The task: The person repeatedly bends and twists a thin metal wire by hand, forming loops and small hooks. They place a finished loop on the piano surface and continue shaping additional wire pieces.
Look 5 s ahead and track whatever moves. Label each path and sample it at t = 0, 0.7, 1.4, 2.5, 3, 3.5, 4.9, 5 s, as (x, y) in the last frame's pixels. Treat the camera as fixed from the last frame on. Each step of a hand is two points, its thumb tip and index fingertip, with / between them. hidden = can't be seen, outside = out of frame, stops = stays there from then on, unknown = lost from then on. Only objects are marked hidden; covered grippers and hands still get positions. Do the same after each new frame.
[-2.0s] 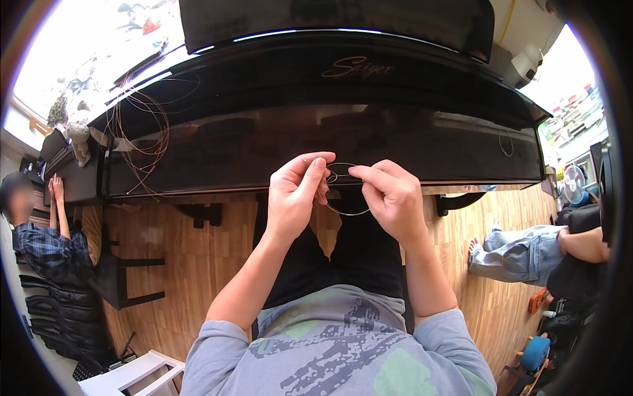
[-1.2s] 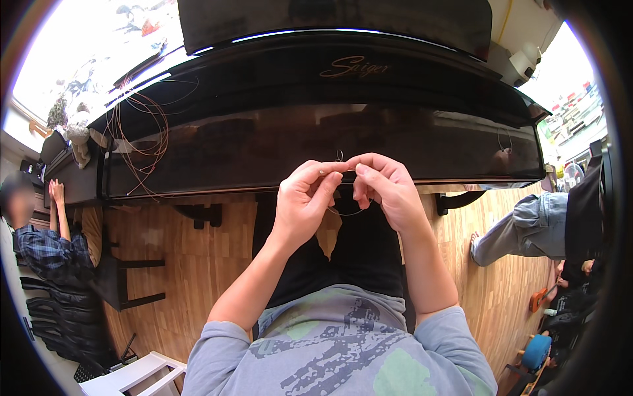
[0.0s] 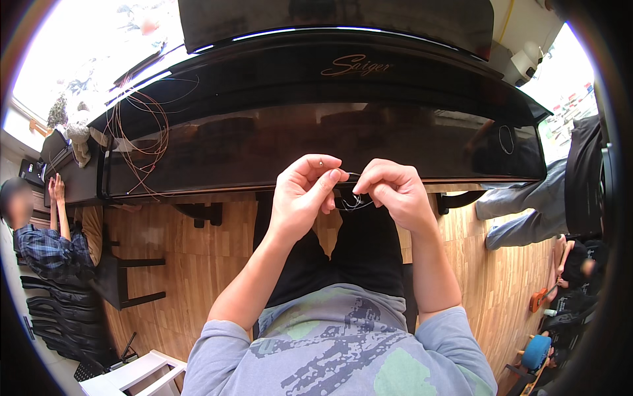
thin silver wire loop: (350, 192) (351, 187) (345, 188) (346, 183) (347, 185) (348, 179) (341, 184) (341, 184)
left hand: (335, 172)/(337, 163) (344, 178)/(346, 170) (335, 173)/(324, 160) (336, 173)/(341, 169) (336, 174)/(344, 164) (339, 181)/(337, 178) (304, 168)/(304, 172) (311, 175)/(310, 178)
right hand: (374, 187)/(359, 188) (361, 170)/(359, 158) (361, 163)/(356, 163) (362, 164)/(359, 161) (356, 173)/(352, 169) (362, 161)/(358, 159) (354, 164)/(343, 158) (357, 161)/(346, 157)

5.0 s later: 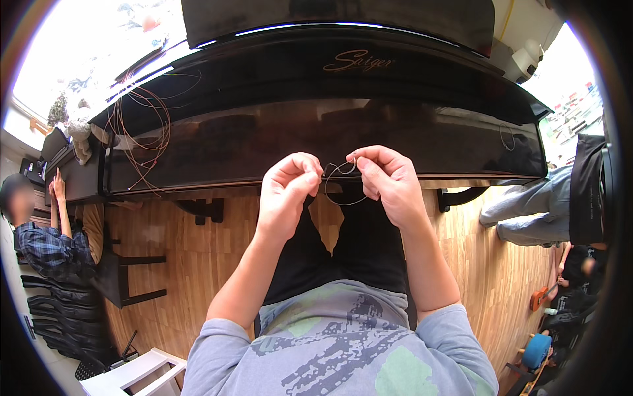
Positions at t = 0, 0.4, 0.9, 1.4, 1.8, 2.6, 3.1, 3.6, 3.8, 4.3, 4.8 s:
thin silver wire loop: (346, 183) (346, 180) (350, 172) (347, 178) (350, 175) (343, 179) (346, 188) (347, 195) (342, 191) (353, 166) (347, 164)
left hand: (316, 175)/(315, 177) (333, 174)/(332, 168) (343, 185)/(338, 157) (339, 170)/(333, 168) (341, 186)/(335, 181) (311, 147)/(314, 149) (327, 165)/(330, 171) (336, 167)/(334, 173) (304, 144)/(308, 149) (308, 165)/(310, 167) (343, 181)/(345, 187)
right hand: (361, 161)/(351, 157) (354, 167)/(351, 157) (359, 165)/(360, 155) (355, 175)/(353, 166) (362, 166)/(357, 161) (363, 176)/(354, 171) (368, 168)/(357, 169) (371, 177)/(364, 181) (368, 181)/(362, 183) (364, 160)/(365, 162) (375, 155)/(371, 153)

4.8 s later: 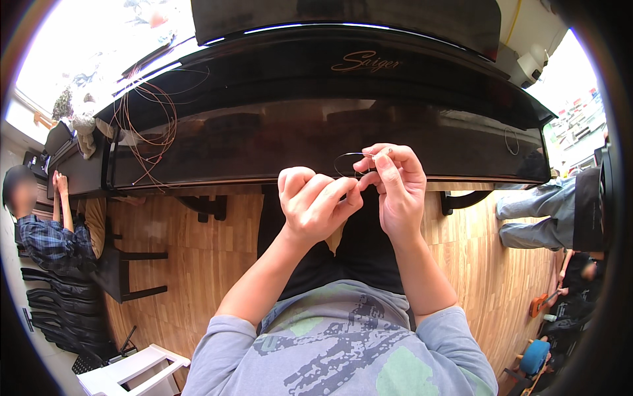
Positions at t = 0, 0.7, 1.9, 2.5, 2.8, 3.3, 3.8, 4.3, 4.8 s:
thin silver wire loop: (353, 165) (356, 167) (351, 171) (353, 179) (354, 172) (348, 172) stops
left hand: (349, 183)/(350, 188) (360, 182)/(347, 179) (345, 181)/(332, 194) (343, 177)/(333, 184) (349, 177)/(341, 179) (342, 172)/(331, 153) (343, 170)/(338, 156) (343, 168)/(328, 147) (352, 171)/(331, 135)
right hand: (381, 157)/(378, 155) (361, 175)/(368, 176) (392, 159)/(386, 161) (371, 172)/(374, 175) (365, 175)/(368, 177) (356, 181)/(359, 182) (371, 174)/(374, 179) (361, 179)/(362, 181) (370, 177)/(374, 178)

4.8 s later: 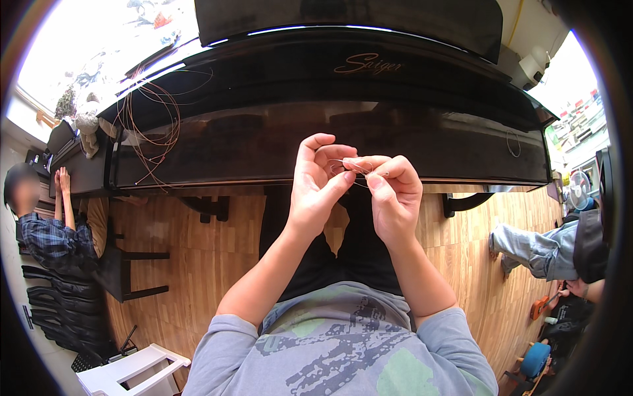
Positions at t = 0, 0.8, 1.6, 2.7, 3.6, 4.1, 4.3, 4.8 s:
thin silver wire loop: (349, 172) (350, 180) (351, 181) (347, 180) (349, 193) (350, 195) (350, 199) (351, 205)
left hand: (353, 173)/(333, 137) (334, 161)/(325, 164) (346, 178)/(343, 172) (321, 178)/(310, 176) (335, 176)/(336, 167) (340, 177)/(344, 171) (339, 177)/(344, 174) (338, 178)/(342, 178)
right hand: (372, 179)/(375, 180) (368, 177)/(371, 181) (361, 173)/(362, 175) (361, 164)/(356, 158) (356, 163)/(349, 155) (362, 169)/(354, 161) (361, 172)/(349, 163) (359, 179)/(352, 176)

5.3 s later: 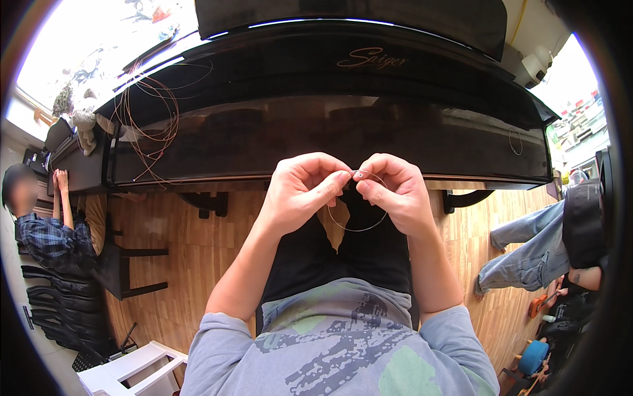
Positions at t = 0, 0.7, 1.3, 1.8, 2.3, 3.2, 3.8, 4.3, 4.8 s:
thin silver wire loop: (357, 202) (357, 192) (360, 180) (363, 181) (361, 180) (361, 181) (352, 192) stops
left hand: (345, 174)/(348, 175) (338, 162)/(351, 165) (330, 176)/(323, 150) (341, 173)/(335, 148) (335, 173)/(337, 147) (341, 177)/(342, 168) (331, 167)/(331, 153) (331, 174)/(342, 170) (330, 173)/(340, 177)
right hand: (363, 181)/(359, 175) (366, 168)/(359, 166) (374, 159)/(364, 160) (376, 162)/(364, 161) (376, 159)/(364, 160) (374, 164)/(363, 161) (356, 183)/(350, 175) (363, 170)/(354, 167) (362, 174)/(348, 172)

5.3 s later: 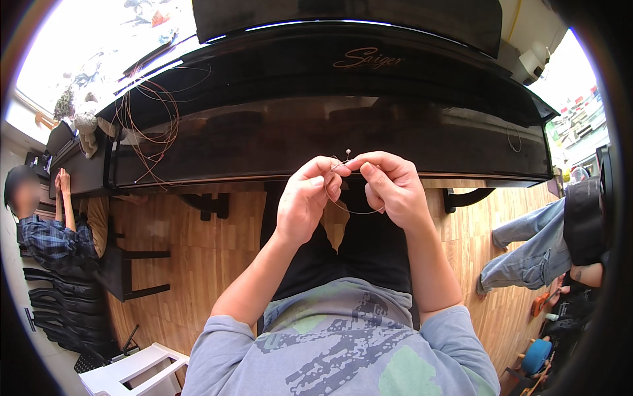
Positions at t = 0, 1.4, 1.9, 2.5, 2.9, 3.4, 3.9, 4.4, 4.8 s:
thin silver wire loop: (353, 188) (353, 189) (351, 188) (354, 177) (346, 173) (347, 173) (351, 172) (347, 164) (353, 163)
left hand: (325, 176)/(339, 173) (334, 191)/(336, 183) (323, 175)/(334, 169) (332, 185)/(344, 173) (332, 182)/(334, 177) (330, 185)/(336, 184) (333, 199)/(335, 193) (330, 191)/(333, 163) (333, 188)/(341, 169)
right hand: (365, 167)/(350, 166) (358, 171)/(348, 164) (358, 177)/(346, 170) (367, 144)/(353, 148) (356, 138)/(343, 144) (363, 141)/(349, 147) (375, 134)/(365, 134) (386, 132)/(380, 129) (382, 126)/(377, 125)

